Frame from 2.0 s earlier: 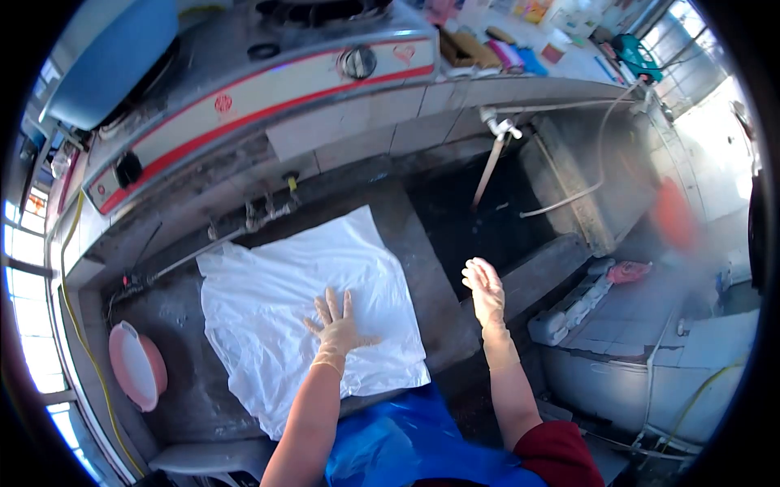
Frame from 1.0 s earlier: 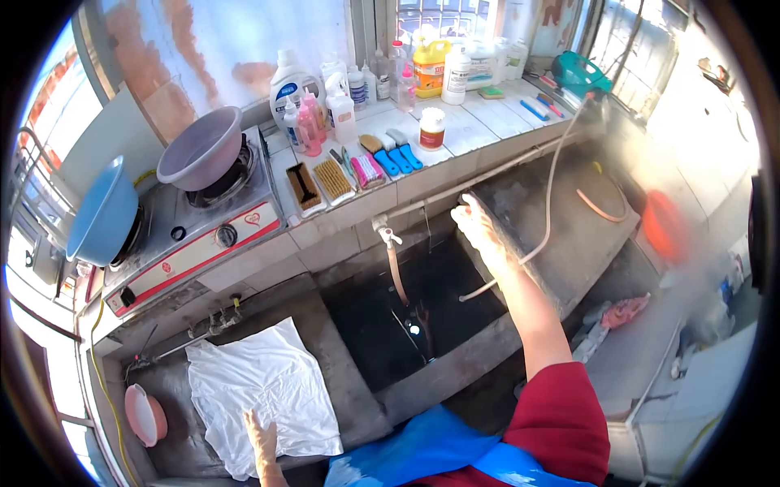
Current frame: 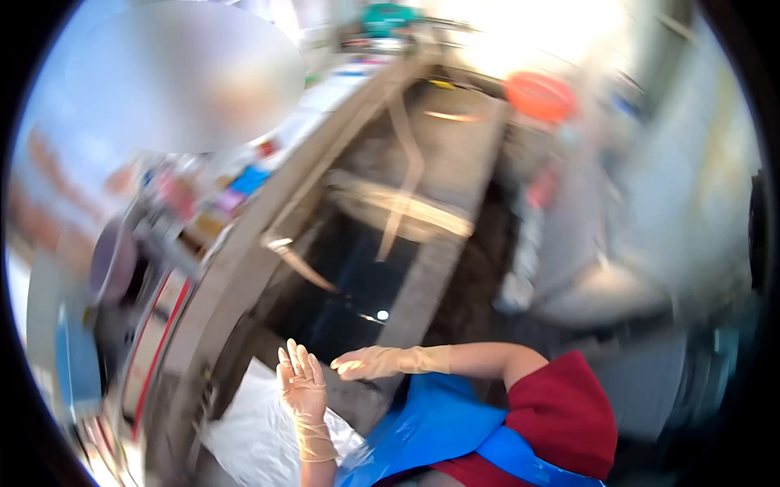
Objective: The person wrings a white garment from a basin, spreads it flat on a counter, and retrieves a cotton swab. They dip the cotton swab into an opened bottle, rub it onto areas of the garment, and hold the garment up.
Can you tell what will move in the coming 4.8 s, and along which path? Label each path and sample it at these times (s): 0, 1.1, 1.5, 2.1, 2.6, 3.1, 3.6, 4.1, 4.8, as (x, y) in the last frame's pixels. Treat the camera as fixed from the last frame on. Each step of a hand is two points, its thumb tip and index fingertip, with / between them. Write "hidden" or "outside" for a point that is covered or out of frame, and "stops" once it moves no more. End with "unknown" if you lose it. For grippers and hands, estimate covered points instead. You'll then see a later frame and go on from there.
right hand: (344, 379)/(335, 365) (652, 473)/(654, 462) unknown

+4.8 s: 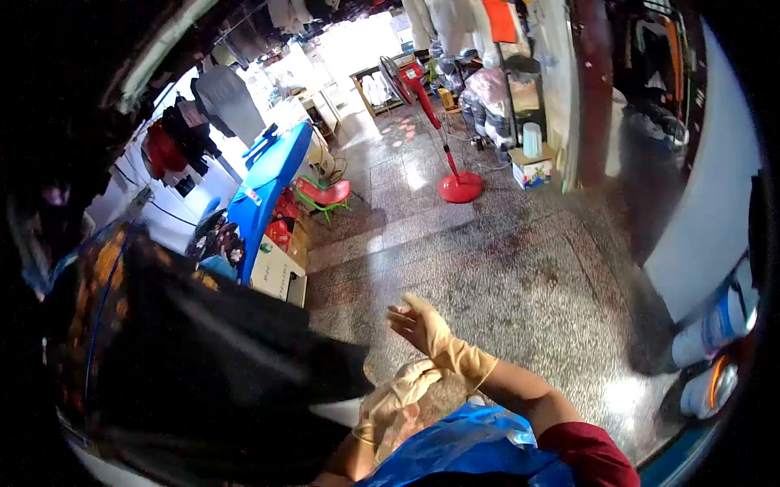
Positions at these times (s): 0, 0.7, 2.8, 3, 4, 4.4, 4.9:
left hand: (438, 374)/(439, 374) (359, 167)/(361, 171) (371, 84)/(371, 85) (376, 80)/(376, 81) (424, 38)/(425, 39) (433, 45)/(434, 44) (425, 36)/(425, 37)
right hand: (408, 298)/(403, 299) (346, 174)/(343, 183) (410, 80)/(413, 82) (410, 72)/(413, 74) (425, 69)/(425, 71) (414, 70)/(414, 72) (409, 71)/(410, 74)

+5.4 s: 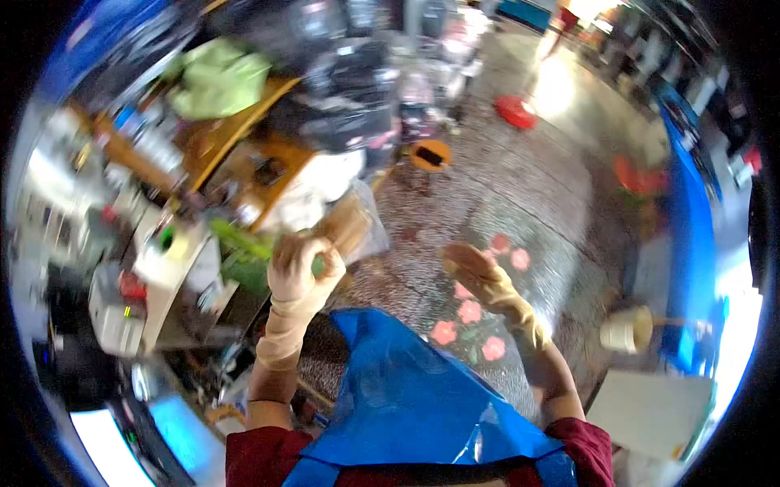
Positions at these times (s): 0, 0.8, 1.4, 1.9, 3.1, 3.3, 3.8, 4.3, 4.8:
clear plastic bag of cotton swabs: (350, 226) (603, 120) (641, 104) (646, 87) (631, 51) (625, 44) (608, 26) (589, 13) (583, 7)
left hand: (328, 253)/(323, 250) (594, 109)/(598, 108) (644, 88)/(644, 88) (649, 77)/(648, 80) (633, 48)/(632, 50) (626, 40)/(625, 42) (608, 20)/(608, 24) (590, 12)/(590, 14) (580, 7)/(580, 7)
right hand: (465, 269)/(453, 255) (620, 125)/(616, 128) (649, 101)/(645, 101) (652, 84)/(649, 84) (642, 51)/(635, 50) (636, 45)/(629, 44) (614, 27)/(609, 27) (593, 12)/(591, 12) (587, 4)/(584, 5)

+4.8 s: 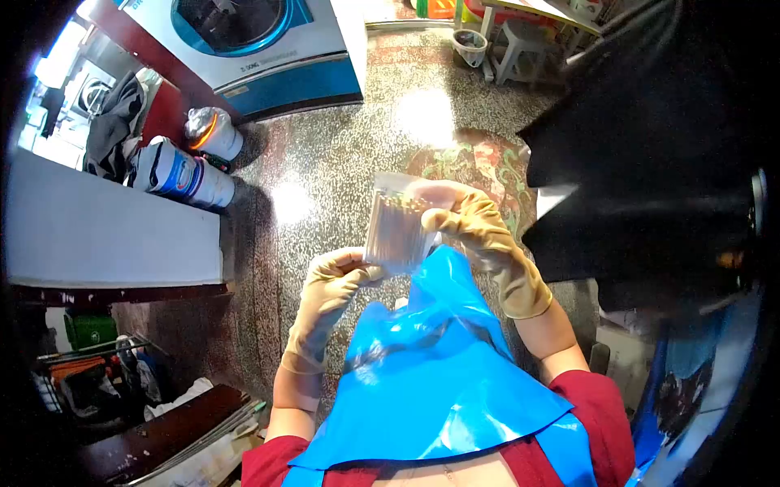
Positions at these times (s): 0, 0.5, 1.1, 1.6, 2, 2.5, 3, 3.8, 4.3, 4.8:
clear plastic bag of cotton swabs: (401, 224) outside outside outside outside outside stops
left hand: (379, 268)/(382, 259) (398, 53)/(403, 61) outside outside outside outside outside outside outside outside
right hand: (425, 221)/(410, 198) (415, 22)/(409, 22) outside outside outside outside outside outside outside outside

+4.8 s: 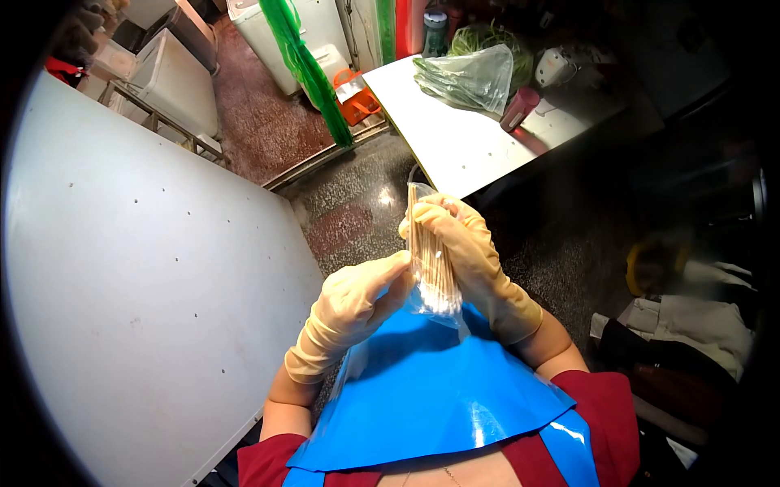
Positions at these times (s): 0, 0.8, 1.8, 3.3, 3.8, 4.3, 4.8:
clear plastic bag of cotton swabs: (434, 258) (415, 289) (431, 305) (467, 197) (468, 129) (468, 129) hidden
single cotton swab: hidden (371, 235) (340, 220) (392, 216) (268, 110) (215, 67) (227, 13)
left hand: (406, 279)/(405, 258) (329, 219)/(342, 200) (289, 174)/(294, 176) (383, 208)/(391, 200) (323, 141)/(319, 124) (218, 88)/(201, 75) (170, 83)/(158, 88)
right hand: (424, 209)/(415, 212) (382, 263)/(378, 261) (403, 295)/(405, 289) (485, 180)/(482, 182) (377, 142)/(370, 152) (214, 69)/(212, 78) (225, 18)/(225, 19)

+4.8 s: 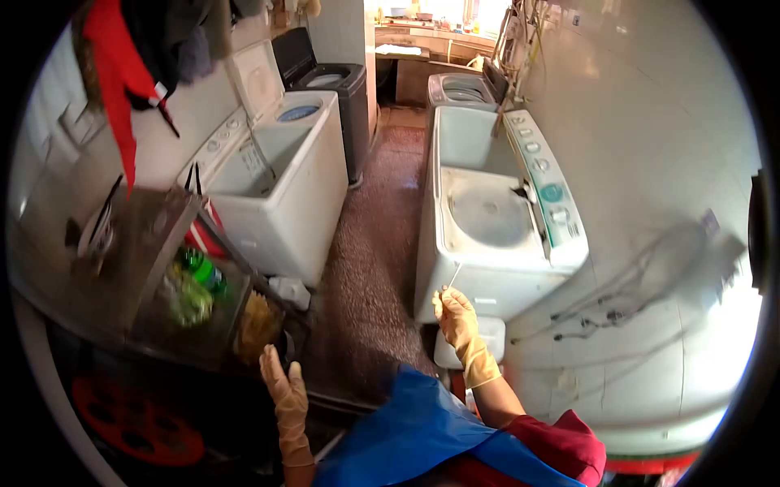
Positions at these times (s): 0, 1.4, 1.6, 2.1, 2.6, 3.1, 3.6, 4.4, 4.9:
single cotton swab: (453, 279) (409, 52) (414, 51) (439, 51) (444, 38) (465, 36) (464, 23) (449, 22) (443, 22)
left hand: (298, 365)/(273, 347) (367, 63)/(366, 64) (372, 54)/(372, 55) (410, 37)/(410, 37) (409, 41)/(408, 42) (443, 31)/(443, 31) (456, 34)/(456, 35) (458, 29)/(453, 27) (444, 30)/(444, 29)
right hand: (447, 292)/(444, 287) (410, 55)/(409, 55) (416, 51)/(416, 51) (438, 50)/(441, 53) (444, 39)/(444, 40) (463, 37)/(463, 38) (465, 25)/(466, 25) (452, 25)/(453, 23) (445, 23)/(443, 22)

